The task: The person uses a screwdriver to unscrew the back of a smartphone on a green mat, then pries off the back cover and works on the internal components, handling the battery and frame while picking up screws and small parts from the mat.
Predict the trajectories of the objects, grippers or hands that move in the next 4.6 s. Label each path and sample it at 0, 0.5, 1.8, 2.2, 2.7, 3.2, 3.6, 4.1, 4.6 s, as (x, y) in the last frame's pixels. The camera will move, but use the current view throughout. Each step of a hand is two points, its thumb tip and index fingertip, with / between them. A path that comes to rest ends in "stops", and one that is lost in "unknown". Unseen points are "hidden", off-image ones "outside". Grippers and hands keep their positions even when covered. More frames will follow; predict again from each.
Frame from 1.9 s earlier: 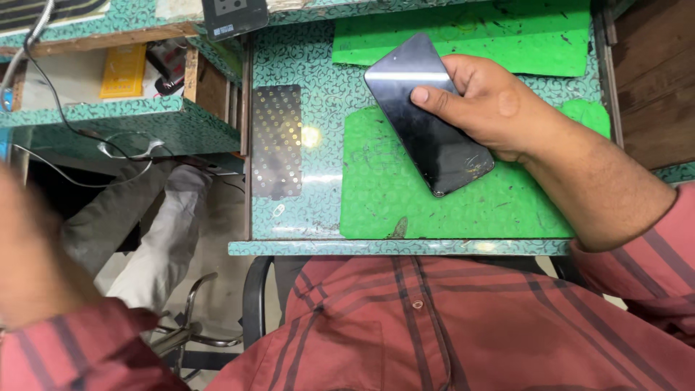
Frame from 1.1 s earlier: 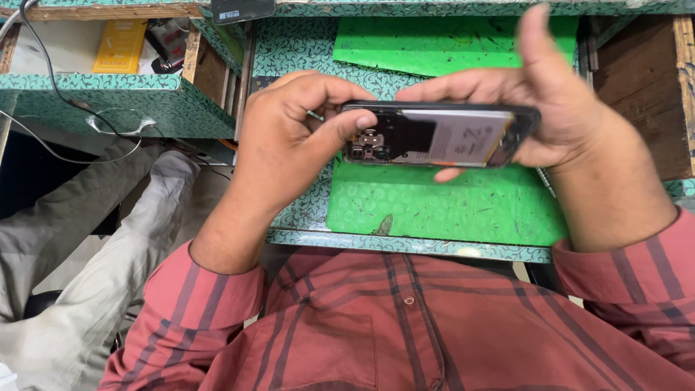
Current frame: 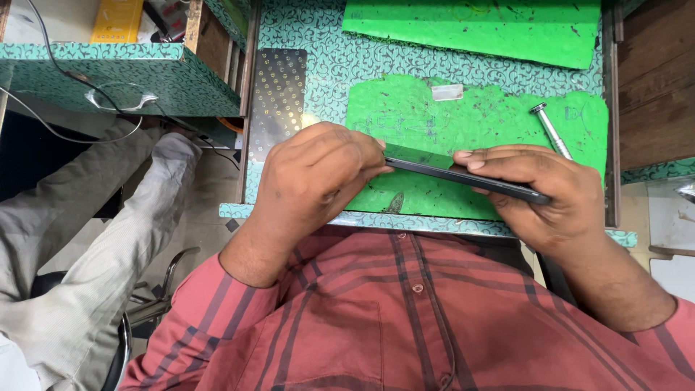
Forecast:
black smartphone with open back: (451, 174) (448, 173) (497, 136) (469, 141) (461, 141) (460, 140) (458, 127) (459, 132) (471, 150)
left hand: (385, 170)/(371, 163) (390, 175)/(380, 157) (481, 147)/(476, 117) (474, 123)/(462, 89) (483, 106)/(463, 72) (479, 102)/(456, 69) (481, 77)/(468, 39) (479, 81)/(465, 42) (475, 158)/(445, 136)
right hand: (478, 182)/(479, 169) (470, 180)/(477, 169) (487, 149)/(532, 129) (476, 130)/(523, 99) (470, 126)/(515, 92) (465, 126)/(509, 89) (468, 111)/(501, 73) (466, 111)/(506, 73) (473, 170)/(520, 142)

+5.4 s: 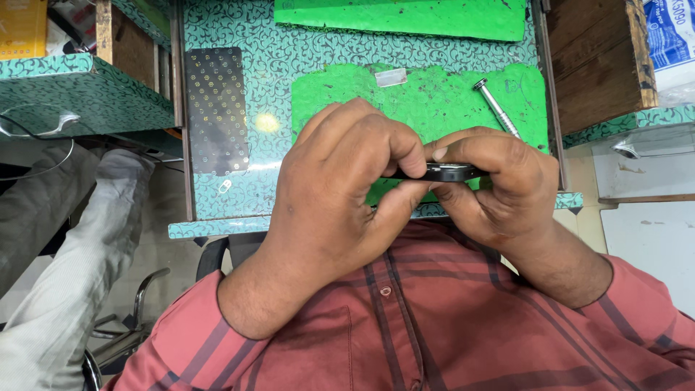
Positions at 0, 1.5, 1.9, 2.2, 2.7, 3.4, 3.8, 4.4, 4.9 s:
black smartphone with open back: (431, 172) (371, 162) (380, 173) (380, 174) (376, 175) (370, 167) (375, 180) (368, 138) (382, 144)
small metal pry blade: (391, 77) (413, 129) (406, 159) (404, 161) (401, 164) (398, 159) (402, 170) (426, 123) (444, 123)
left hand: (417, 182)/(401, 165) (358, 171)/(345, 156) (373, 175)/(358, 164) (374, 175)/(360, 163) (378, 176)/(358, 165) (376, 173)/(357, 157) (375, 182)/(362, 167) (363, 143)/(340, 118) (376, 151)/(345, 129)
right hand: (421, 178)/(451, 154) (429, 139)/(433, 122) (421, 166)/(425, 151) (417, 172)/(421, 156) (413, 172)/(424, 163) (405, 168)/(421, 165) (417, 184)/(423, 176) (436, 129)/(440, 115) (456, 134)/(462, 118)

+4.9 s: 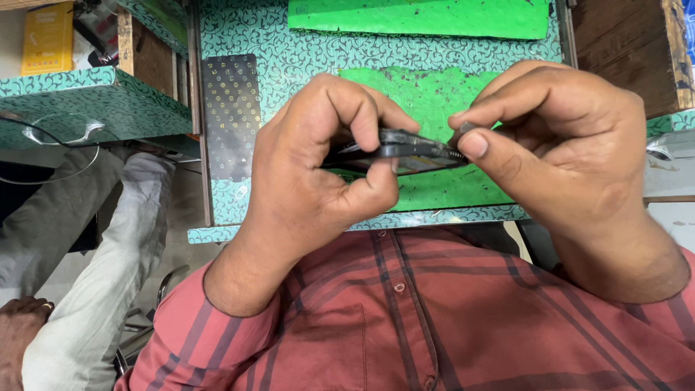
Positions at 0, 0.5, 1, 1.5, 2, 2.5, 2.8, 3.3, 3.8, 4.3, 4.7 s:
black smartphone with open back: (396, 154) (398, 180) (403, 203) (397, 158) (398, 136) (400, 147) (399, 128) (391, 101) (405, 114) (414, 121) (410, 149)
small metal pry blade: (460, 134) (451, 172) (444, 195) (446, 149) (456, 118) (454, 145) (456, 119) hidden hidden hidden (441, 130)
left hand: (390, 161)/(359, 140) (396, 186)/(353, 175) (404, 211)/(356, 197) (384, 161)/(354, 154) (383, 135)/(359, 113) (384, 153)/(368, 133) (391, 120)/(366, 108) (359, 54)/(325, 28) (401, 77)/(378, 43) (387, 124)/(367, 107) (373, 149)/(354, 139)
right hand: (473, 140)/(479, 124) (460, 175)/(467, 161) (455, 205)/(456, 199) (447, 157)/(463, 144) (469, 125)/(462, 111) (471, 150)/(460, 136) (457, 115)/(459, 102) (474, 97)/(470, 87) (432, 132)/(426, 118) (430, 159)/(426, 142) (446, 136)/(449, 119)

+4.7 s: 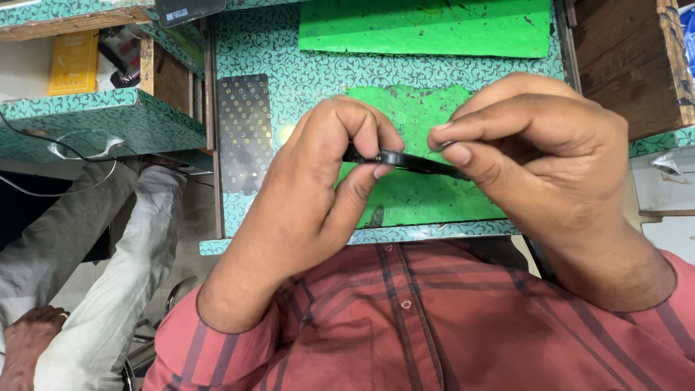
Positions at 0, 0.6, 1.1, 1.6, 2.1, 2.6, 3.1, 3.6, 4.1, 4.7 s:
black smartphone with open back: (415, 164) (396, 176) (397, 182) (401, 190) (401, 155) (396, 146) (402, 154) (392, 146) (395, 141) (394, 153)
small metal pry blade: (445, 146) (418, 169) (416, 178) (414, 188) (423, 147) (409, 142) (432, 149) (421, 153) (431, 144) (455, 160)
left hand: (379, 164)/(361, 155) (374, 183)/(362, 172) (378, 186)/(364, 175) (382, 191)/(368, 183) (355, 163)/(345, 151) (355, 144)/(334, 137) (352, 153)/(331, 147) (354, 137)/(327, 137) (363, 122)/(331, 133) (347, 138)/(318, 148)
right hand: (451, 152)/(453, 136) (426, 174)/(437, 152) (434, 178)/(432, 156) (434, 194)/(429, 180) (434, 148)/(429, 132) (419, 155)/(427, 141) (445, 149)/(437, 139) (435, 161)/(434, 149) (445, 148)/(446, 133) (467, 168)/(467, 154)

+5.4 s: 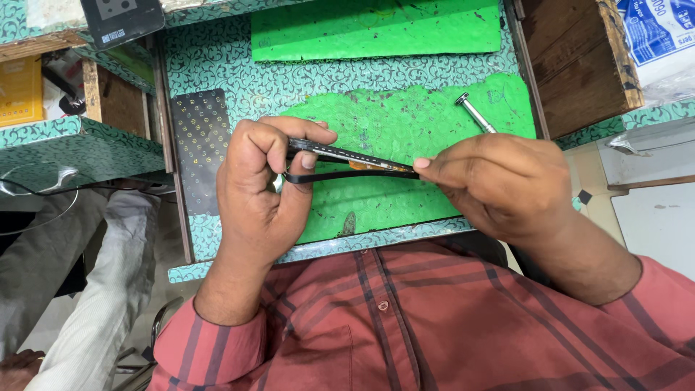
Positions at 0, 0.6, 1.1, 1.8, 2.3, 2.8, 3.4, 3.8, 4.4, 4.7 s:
black smartphone with open back: (353, 163) (363, 173) (365, 177) (365, 154) (361, 136) (362, 133) (365, 139) (363, 135) stops
small metal pry blade: (417, 171) (431, 176) (430, 183) (433, 172) (431, 154) (434, 156) (438, 159) (438, 155) (439, 148) hidden
left hand: (309, 148)/(281, 168) (312, 156)/(278, 176) (319, 150)/(286, 170) (318, 130)/(286, 137) (314, 110)/(281, 125) (306, 104)/(279, 124) (317, 107)/(285, 128) (308, 107)/(279, 132) (299, 113)/(271, 136) (296, 112)/(271, 134)
right hand: (425, 173)/(434, 173) (443, 181)/(443, 169) (440, 190)/(439, 181) (448, 177)/(437, 167) (445, 161)/(446, 149) (452, 154)/(450, 147) (460, 166)/(457, 156) (440, 158)/(465, 165) (453, 152)/(444, 139) (446, 148)/(461, 155)

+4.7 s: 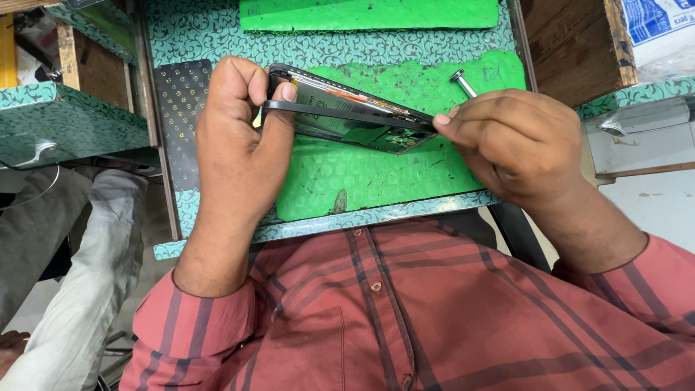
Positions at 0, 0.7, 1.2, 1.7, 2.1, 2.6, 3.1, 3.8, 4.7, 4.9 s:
black smartphone with open back: (351, 111) (358, 114) (371, 125) (406, 40) (415, 43) (413, 44) (412, 45) (409, 52) (405, 63) (401, 59)
left hand: (286, 85)/(260, 108) (290, 93)/(262, 110) (323, 92)/(289, 92) (392, 133)/(362, 29) (385, 135)/(356, 33) (384, 141)/(354, 42) (384, 140)/(352, 42) (381, 145)/(351, 42) (379, 137)/(360, 55) (378, 136)/(357, 57)
right hand: (440, 126)/(455, 132) (436, 113)/(419, 93) (396, 152)/(349, 92) (414, 69)/(403, 2) (421, 72)/outside (421, 76)/(417, 9) (421, 75)/(410, 15) (421, 74)/(404, 20) (413, 64)/(416, 26) (412, 60)/(413, 29)

